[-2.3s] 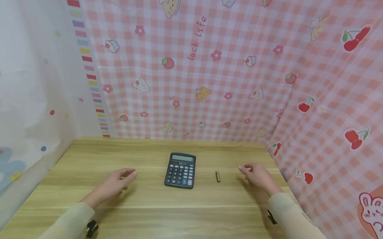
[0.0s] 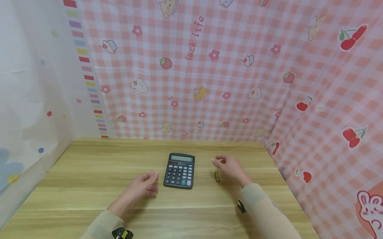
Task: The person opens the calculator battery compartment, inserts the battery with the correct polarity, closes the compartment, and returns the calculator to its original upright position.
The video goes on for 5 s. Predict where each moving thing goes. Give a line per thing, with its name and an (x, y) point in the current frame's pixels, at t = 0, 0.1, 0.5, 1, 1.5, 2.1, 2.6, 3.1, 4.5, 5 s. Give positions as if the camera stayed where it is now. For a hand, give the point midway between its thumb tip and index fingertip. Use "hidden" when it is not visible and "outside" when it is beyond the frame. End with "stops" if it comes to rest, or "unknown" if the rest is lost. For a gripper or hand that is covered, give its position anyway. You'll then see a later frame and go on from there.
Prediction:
right hand: (212, 157) (211, 156) (207, 155) (201, 154) (197, 153) (194, 153) (193, 156) (192, 157) (191, 161) (191, 161)

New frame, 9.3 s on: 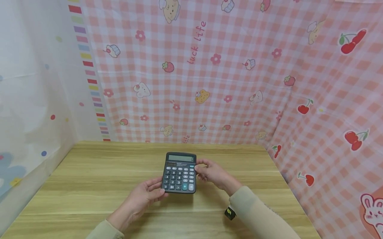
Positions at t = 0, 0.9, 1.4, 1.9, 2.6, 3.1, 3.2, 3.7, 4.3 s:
black desktop calculator: (180, 173) (179, 172) (180, 172) (180, 172) (179, 172) (181, 172) (182, 172) (180, 174) (177, 183)

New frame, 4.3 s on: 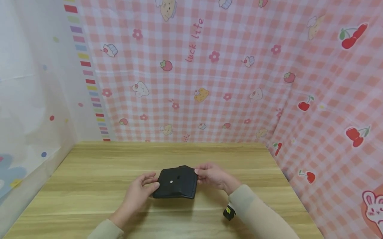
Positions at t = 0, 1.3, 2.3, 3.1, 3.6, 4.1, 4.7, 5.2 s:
black desktop calculator: (177, 183) (183, 193) (170, 190) (169, 186) stops
left hand: (159, 176) (174, 179) (166, 171) (168, 166) (171, 164) (163, 170) (148, 184) (147, 187)
right hand: (191, 170) (176, 165) (182, 168) (186, 172) (186, 172) (190, 166) (205, 169) (212, 169)

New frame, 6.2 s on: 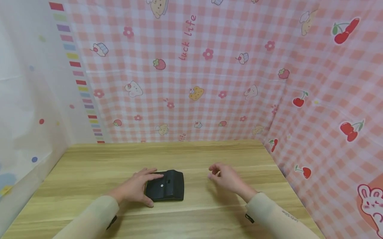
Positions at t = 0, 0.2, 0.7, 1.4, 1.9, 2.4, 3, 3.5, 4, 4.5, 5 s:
right hand: (207, 170) (204, 170) (190, 169) (169, 182) (168, 186) (170, 186) stops

